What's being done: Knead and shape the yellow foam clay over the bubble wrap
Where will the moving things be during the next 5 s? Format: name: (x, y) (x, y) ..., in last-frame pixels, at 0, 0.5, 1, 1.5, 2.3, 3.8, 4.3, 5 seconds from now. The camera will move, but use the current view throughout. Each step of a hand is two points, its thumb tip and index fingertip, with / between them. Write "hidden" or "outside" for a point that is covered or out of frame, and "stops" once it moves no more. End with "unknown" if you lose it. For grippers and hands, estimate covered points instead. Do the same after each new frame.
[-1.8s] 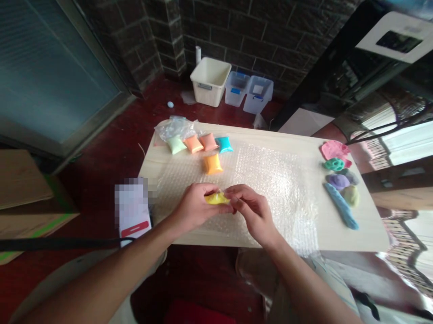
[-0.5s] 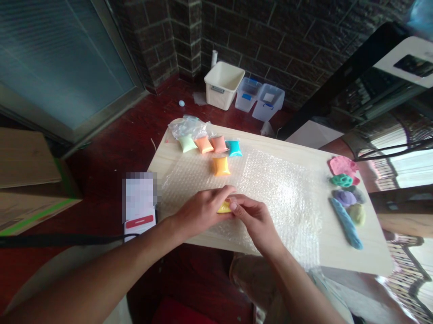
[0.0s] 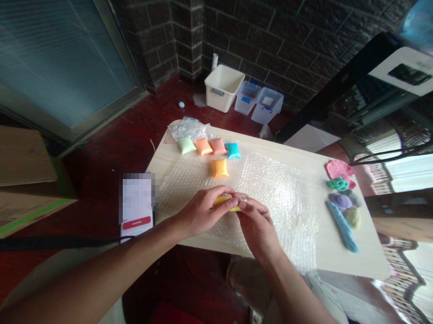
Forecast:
yellow foam clay in clear plastic packet: (228, 203) (230, 198) (229, 202) (226, 210) (225, 224) (238, 206) (236, 207) (238, 198)
left hand: (239, 200)/(240, 197) (231, 204)/(239, 186) (244, 212)/(241, 193) (247, 220)/(240, 222) (236, 239)/(234, 235) (243, 214)/(240, 196) (240, 206)/(238, 195) (241, 206)/(238, 190)
right hand: (240, 204)/(240, 204) (237, 204)/(231, 205) (240, 203)/(232, 203) (241, 224)/(229, 204) (226, 243)/(214, 225) (241, 220)/(228, 199) (242, 223)/(236, 198) (246, 210)/(243, 192)

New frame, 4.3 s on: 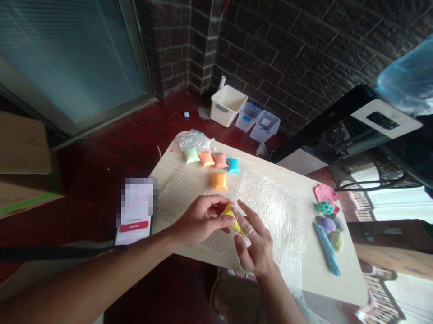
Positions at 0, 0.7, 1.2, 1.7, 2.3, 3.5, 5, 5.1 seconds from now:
yellow foam clay in clear plastic packet: (233, 220) (236, 211) (233, 212) (231, 212) (219, 234) (219, 222) hidden hidden
left hand: (238, 219)/(236, 208) (238, 219)/(236, 204) (235, 217)/(235, 203) (232, 217)/(233, 202) (227, 250)/(224, 243) (225, 232)/(221, 225) (221, 230)/(223, 231) (222, 231)/(223, 232)
right hand: (237, 236)/(235, 211) (242, 224)/(240, 206) (240, 223)/(234, 209) (234, 228)/(230, 206) (220, 262)/(212, 236) (233, 237)/(224, 222) (203, 267)/(204, 245) (204, 269)/(204, 245)

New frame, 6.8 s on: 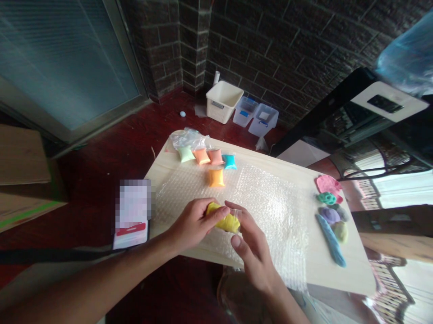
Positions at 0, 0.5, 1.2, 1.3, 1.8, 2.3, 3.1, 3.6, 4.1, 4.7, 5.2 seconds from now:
yellow foam clay in clear plastic packet: (225, 219) (222, 219) (225, 220) (222, 220) (218, 217) (218, 218) (220, 222) (214, 225) (212, 234) (215, 225) (214, 226)
left hand: (231, 208)/(216, 223) (223, 198)/(220, 213) (230, 209)/(227, 225) (227, 207)/(225, 224) (221, 198)/(212, 222) (219, 199)/(211, 220) (225, 210)/(220, 218) (222, 205)/(219, 212) (218, 204)/(216, 209) (215, 194)/(213, 215) (215, 193)/(215, 214)
right hand: (233, 237)/(225, 210) (231, 225)/(225, 216) (230, 224)/(233, 222) (230, 227)/(229, 218) (225, 230)/(222, 214) (223, 233)/(221, 215) (221, 237)/(218, 215) (207, 249)/(209, 213) (200, 273)/(201, 222) (209, 254)/(212, 211) (211, 249)/(210, 213)

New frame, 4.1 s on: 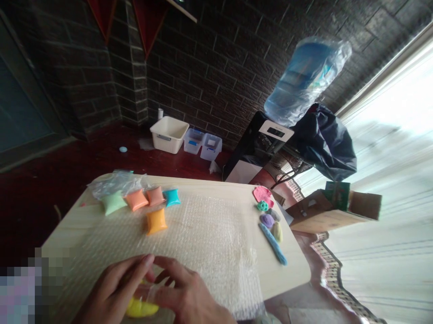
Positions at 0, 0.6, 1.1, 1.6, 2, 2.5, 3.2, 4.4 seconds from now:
yellow foam clay in clear plastic packet: (142, 304) (144, 289) (142, 291) (146, 283) (145, 290) (143, 289) stops
left hand: (148, 257)/(152, 263) (143, 247)/(144, 275) (144, 245)/(148, 271) (142, 252)/(149, 259) (145, 251)/(152, 260) (138, 240)/(148, 279) (138, 239)/(147, 273) (143, 240)/(145, 274)
right hand: outside/(125, 294) outside/(137, 271) outside/(133, 276) (160, 308)/(144, 276) (146, 314)/(133, 282) outside/(136, 277) outside/(132, 278) outside/(137, 276)

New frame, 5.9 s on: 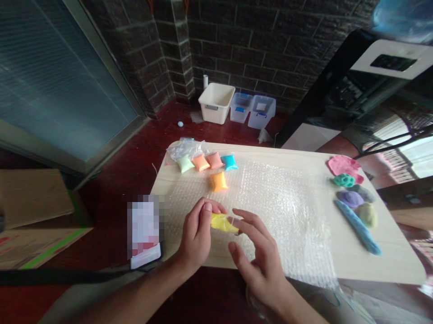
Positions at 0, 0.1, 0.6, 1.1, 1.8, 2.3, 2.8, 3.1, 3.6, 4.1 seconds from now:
yellow foam clay in clear plastic packet: (223, 222) (221, 223) (216, 218) (215, 221) (217, 224) (218, 252) (205, 257) (202, 255) (206, 258) (227, 248)
left hand: (209, 203)/(218, 216) (210, 203)/(219, 216) (203, 199)/(212, 209) (208, 198)/(217, 207) (206, 203)/(216, 203) (196, 226)/(215, 217) (176, 219)/(207, 214) (183, 221)/(208, 208) (189, 209)/(216, 219) (218, 220)/(225, 225)
right hand: (233, 245)/(227, 222) (230, 248)/(224, 220) (220, 258)/(214, 220) (225, 254)/(215, 221) (223, 258)/(214, 220) (222, 310)/(211, 247) (208, 310)/(197, 245) (188, 317)/(192, 237) (197, 306)/(192, 241) (260, 242)/(217, 225)

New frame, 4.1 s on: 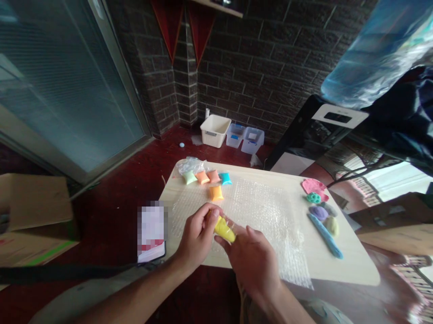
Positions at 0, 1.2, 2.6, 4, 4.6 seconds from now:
yellow foam clay in clear plastic packet: (224, 229) (214, 238) (226, 232) (217, 224) (217, 219)
left hand: (218, 211)/(223, 218) (212, 206)/(212, 224) (236, 233)/(234, 226) (213, 210)/(215, 217) (212, 205)/(214, 213)
right hand: (246, 224)/(218, 213) (215, 258)/(210, 228) (236, 222)/(236, 228) (236, 229)/(243, 226) (229, 234)/(236, 215)

